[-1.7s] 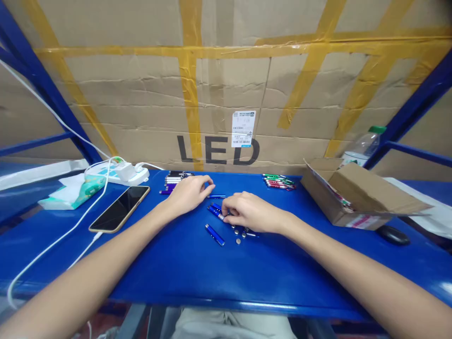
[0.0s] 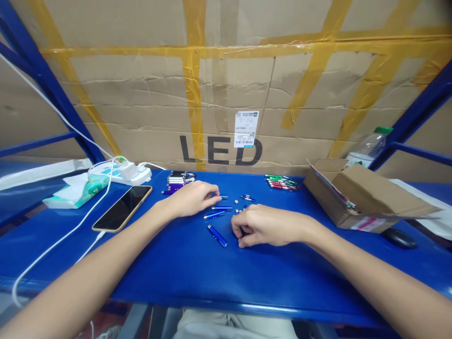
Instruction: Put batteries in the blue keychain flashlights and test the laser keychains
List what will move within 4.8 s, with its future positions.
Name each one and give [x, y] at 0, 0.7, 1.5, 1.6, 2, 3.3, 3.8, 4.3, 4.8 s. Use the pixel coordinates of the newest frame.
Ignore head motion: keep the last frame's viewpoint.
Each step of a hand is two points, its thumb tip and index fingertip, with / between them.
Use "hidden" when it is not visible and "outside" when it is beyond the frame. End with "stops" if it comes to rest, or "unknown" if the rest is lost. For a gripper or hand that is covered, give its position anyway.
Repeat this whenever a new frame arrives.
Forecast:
blue keychain flashlight body: [218, 235] [218, 235] [221, 235] [226, 212] [218, 214] [220, 209] [223, 214] stops
left hand: [222, 198]/[217, 201] [221, 200]/[226, 196] [222, 238]/[219, 234] [234, 219]/[231, 215] [226, 218]/[228, 215] [223, 211]/[224, 207] [230, 221]/[231, 217] [233, 226]/[228, 220] [233, 227]/[229, 221]
right hand: [241, 249]/[242, 244] [238, 201]/[238, 202] [245, 182]/[245, 183] [242, 195]/[243, 197] [241, 215]/[243, 215] [236, 216]/[239, 223] [238, 208]/[232, 201] [235, 210]/[230, 209] [235, 213]/[234, 215]

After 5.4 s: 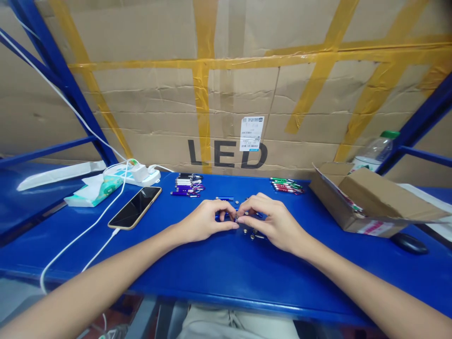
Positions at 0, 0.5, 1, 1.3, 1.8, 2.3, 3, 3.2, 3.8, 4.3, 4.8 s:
blue keychain flashlight body: [227, 218] [228, 216] [227, 215] [228, 216] [226, 213] [229, 214] [230, 220] [232, 219] [227, 212] [226, 208] [227, 213]
left hand: [239, 227]/[236, 221] [241, 226]/[235, 221] [238, 222]/[235, 218] [237, 221]/[236, 217] [237, 217]/[234, 214] [238, 222]/[236, 217] [242, 227]/[238, 222] [242, 227]/[236, 221] [236, 217]/[233, 212] [235, 214]/[232, 210] [238, 220]/[235, 215]
right hand: [239, 218]/[240, 220] [243, 216]/[239, 220] [242, 217]/[239, 219] [255, 198]/[252, 202] [245, 232]/[247, 237] [244, 212]/[247, 215] [231, 224]/[242, 222] [234, 245]/[242, 215] [253, 236]/[256, 242] [246, 240]/[249, 236] [250, 211]/[249, 210]

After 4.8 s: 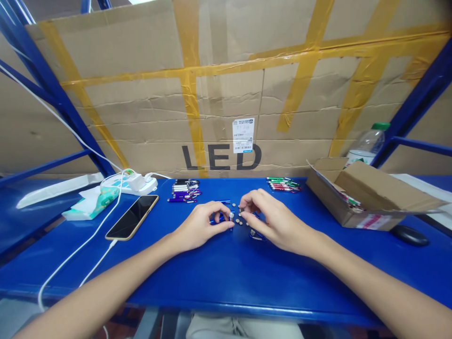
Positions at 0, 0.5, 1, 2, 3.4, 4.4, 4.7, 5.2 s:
blue keychain flashlight body: [223, 218] [230, 225] [223, 219] [226, 216] [226, 219] [228, 213] [227, 212] [223, 205]
blue flashlight cap with clasp: [257, 238] [257, 238] [257, 238] [257, 238] [256, 238] [247, 209] [249, 205] [250, 200]
left hand: [235, 224]/[232, 219] [240, 233]/[236, 231] [234, 222]/[235, 217] [234, 217]/[235, 215] [233, 222]/[235, 217] [229, 210]/[233, 216] [227, 209]/[231, 213] [223, 202]/[229, 205]
right hand: [244, 214]/[244, 213] [239, 226]/[240, 227] [252, 224]/[253, 226] [245, 212]/[243, 217] [257, 245]/[264, 240] [241, 211]/[238, 211] [241, 207]/[244, 210] [245, 200]/[249, 209]

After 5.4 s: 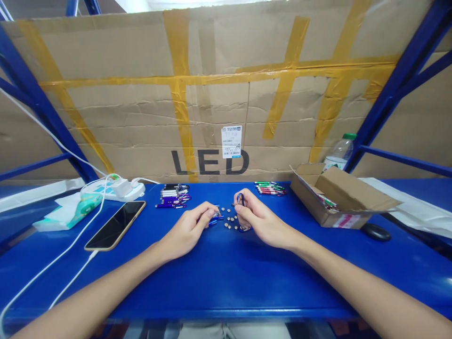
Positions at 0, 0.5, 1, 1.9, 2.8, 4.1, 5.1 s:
blue keychain flashlight body: [213, 213] [216, 215] [213, 210] [219, 219] [224, 223] [220, 250] [220, 250]
blue flashlight cap with clasp: [240, 200] [235, 208] [235, 211] [236, 208] [231, 220] [233, 253] [233, 253]
left hand: [215, 210]/[219, 216] [220, 216]/[222, 223] [215, 211]/[217, 221] [223, 222]/[226, 219] [214, 225]/[227, 219] [215, 223]/[209, 221] [221, 226]/[221, 221]
right hand: [235, 202]/[237, 208] [231, 214]/[237, 218] [231, 219]/[236, 220] [234, 212]/[241, 218] [236, 224]/[234, 229] [239, 213]/[236, 215] [231, 216]/[228, 221]

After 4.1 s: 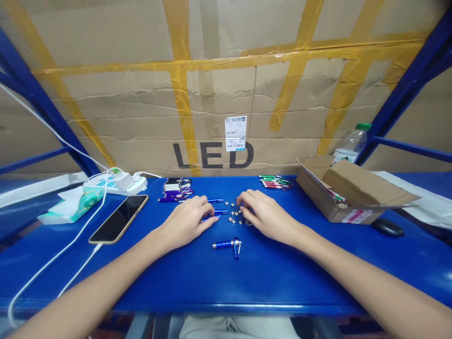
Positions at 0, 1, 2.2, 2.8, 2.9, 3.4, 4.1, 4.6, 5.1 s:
blue keychain flashlight body: [206, 219] [215, 216] [218, 222] [218, 215] stops
left hand: [218, 217]/[212, 216] [224, 220]/[225, 216] [235, 225]/[228, 223] [225, 218]/[228, 213] [223, 217]/[229, 212] [221, 219]/[229, 218] [223, 216]/[227, 211] stops
right hand: [243, 207]/[240, 209] [235, 210]/[232, 216] [224, 223]/[232, 221] [238, 209]/[235, 211] [238, 208]/[235, 209] [235, 222]/[234, 223] [239, 215]/[237, 221] [241, 219]/[237, 221] [238, 218]/[242, 223]

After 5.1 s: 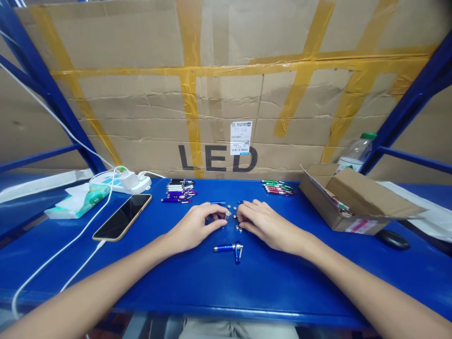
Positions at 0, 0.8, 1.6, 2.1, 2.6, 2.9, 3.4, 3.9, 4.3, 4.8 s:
left hand: [227, 221]/[232, 216] [229, 227]/[232, 223] [231, 231]/[231, 228] [230, 228]/[229, 225] [229, 227]/[230, 224] [229, 228]/[229, 224] [229, 228]/[230, 224] [226, 223]/[230, 219] stops
right hand: [240, 222]/[244, 227] [233, 217]/[234, 217] [229, 224]/[236, 223] [229, 225]/[234, 223] [230, 224]/[235, 224] [229, 225]/[234, 224] [229, 225]/[234, 224] [238, 223]/[238, 223] [238, 229]/[240, 231] [238, 214]/[241, 217]

